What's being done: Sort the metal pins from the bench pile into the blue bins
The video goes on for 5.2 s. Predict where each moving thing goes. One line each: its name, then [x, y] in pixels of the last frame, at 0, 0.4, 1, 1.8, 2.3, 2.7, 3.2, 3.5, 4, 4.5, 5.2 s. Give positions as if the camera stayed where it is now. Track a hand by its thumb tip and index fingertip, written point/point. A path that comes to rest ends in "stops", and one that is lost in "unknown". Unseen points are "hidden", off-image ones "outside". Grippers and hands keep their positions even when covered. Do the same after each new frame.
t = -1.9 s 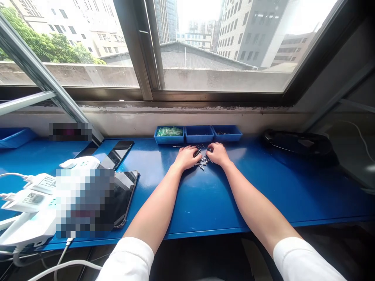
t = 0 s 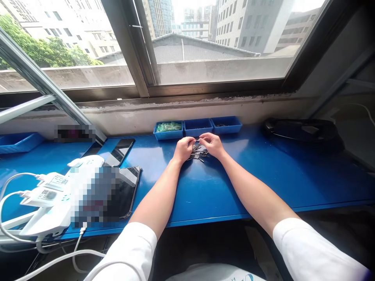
metal pin: [197, 140] [211, 125] [212, 128] hidden hidden hidden hidden hidden hidden hidden hidden
metal pin: hidden hidden hidden hidden hidden hidden hidden hidden [198, 141] [205, 132] [218, 121]
left hand: [194, 141]/[197, 141] [187, 139]/[186, 136] [188, 142]/[190, 140] [202, 149]/[197, 141] [207, 163]/[199, 141] [207, 160]/[198, 140] [207, 158]/[202, 142] [207, 155]/[204, 145] [197, 142]/[199, 144] [193, 139]/[193, 137] [189, 141]/[191, 141]
right hand: [199, 140]/[199, 141] [210, 134]/[211, 127] [211, 137]/[211, 129] [200, 146]/[198, 139] [196, 145]/[194, 141] [204, 143]/[200, 140] [202, 144]/[200, 146] [202, 141]/[201, 143] [200, 138]/[200, 143] [205, 134]/[205, 133] [213, 135]/[217, 123]

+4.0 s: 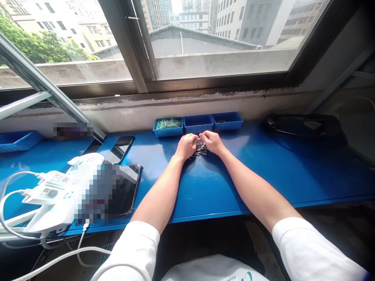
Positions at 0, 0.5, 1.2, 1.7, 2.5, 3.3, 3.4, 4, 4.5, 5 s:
metal pin: [199, 137] [206, 128] [219, 118] hidden hidden hidden hidden hidden hidden hidden
metal pin: hidden hidden hidden hidden hidden [199, 138] [198, 137] [202, 124] hidden hidden
left hand: [198, 139]/[200, 141] [193, 135]/[193, 134] [190, 138]/[191, 138] [191, 139]/[192, 138] [195, 142]/[197, 143] [197, 138]/[198, 138] [196, 138]/[197, 139] [184, 134]/[187, 136] [186, 136]/[188, 137] [195, 140]/[193, 137]
right hand: [200, 135]/[200, 140] [206, 131]/[205, 129] [214, 131]/[218, 119] [205, 136]/[205, 123] [197, 144]/[196, 145] [200, 133]/[204, 144] [199, 133]/[201, 143] [200, 132]/[201, 127] [200, 134]/[203, 123] [208, 134]/[206, 135]

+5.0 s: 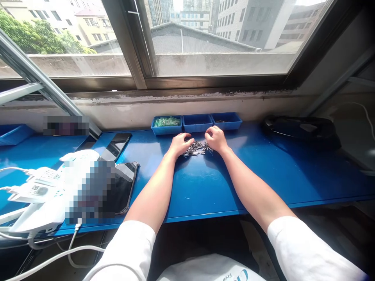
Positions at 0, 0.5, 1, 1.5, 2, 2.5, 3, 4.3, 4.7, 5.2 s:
metal pin: hidden hidden hidden [201, 136] [199, 134] [197, 135] [222, 116] hidden hidden hidden
left hand: [193, 139]/[192, 137] [197, 162]/[191, 138] [207, 154]/[202, 139] [202, 143]/[201, 138] [196, 136]/[198, 136] [193, 136]/[195, 139] [187, 136]/[188, 136] [186, 137]/[187, 138] [186, 137]/[188, 137] [189, 136]/[190, 137]
right hand: [207, 134]/[205, 135] [202, 142]/[204, 142] [198, 142]/[199, 144] [201, 133]/[203, 136] [202, 132]/[203, 133] [200, 134]/[201, 135] [216, 130]/[222, 119] [198, 143]/[200, 145] [198, 141]/[199, 144] [200, 133]/[202, 139]

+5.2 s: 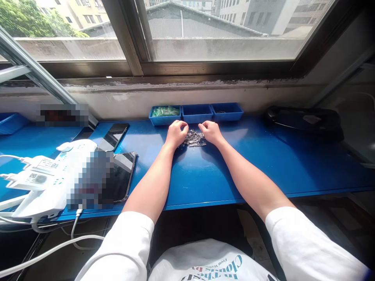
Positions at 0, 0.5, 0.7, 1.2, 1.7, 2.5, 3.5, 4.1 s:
metal pin: [199, 126] [198, 126] [196, 125] [195, 122] [224, 107] hidden hidden hidden
left hand: [187, 126]/[189, 127] [197, 129]/[196, 129] [193, 127]/[194, 127] [190, 124]/[191, 122] [182, 125]/[184, 124] [187, 130]/[191, 129] [195, 130]/[196, 128] [191, 124]/[191, 133]
right hand: [199, 124]/[201, 130] [201, 116]/[201, 124] [199, 117]/[200, 125] [203, 119]/[200, 121] [215, 118]/[221, 109] [199, 131]/[198, 132] [197, 128]/[197, 131] [196, 126]/[197, 125]

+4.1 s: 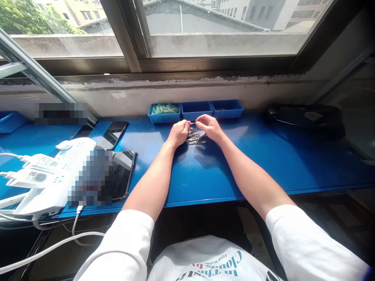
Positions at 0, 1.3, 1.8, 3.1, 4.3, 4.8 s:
metal pin: hidden hidden hidden [195, 129] [218, 103] hidden
right hand: [196, 123]/[196, 123] [195, 131]/[194, 125] [196, 131]/[194, 133] [195, 128]/[197, 133] [214, 116]/[217, 107] [215, 120]/[221, 106]

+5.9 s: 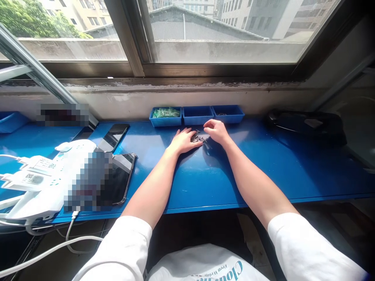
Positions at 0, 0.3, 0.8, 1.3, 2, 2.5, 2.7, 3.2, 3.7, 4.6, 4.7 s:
metal pin: hidden hidden hidden [197, 129] [206, 114] hidden hidden hidden hidden hidden hidden
left hand: [202, 143]/[198, 133] [199, 139]/[197, 133] [199, 137]/[198, 129] [197, 132]/[198, 131] [186, 127]/[186, 124] [188, 130]/[189, 128] [189, 131]/[190, 128] [191, 132]/[191, 130] [191, 133]/[191, 130] [194, 128]/[195, 132] [194, 128]/[194, 133]
right hand: [205, 129]/[203, 128] [205, 137]/[204, 139] [200, 134]/[199, 135] [199, 127]/[198, 127] [205, 125]/[206, 116] [207, 126]/[207, 118] [203, 132]/[202, 133] [198, 140]/[201, 141] [200, 132]/[201, 136] [198, 123]/[202, 131] [198, 124]/[201, 128]

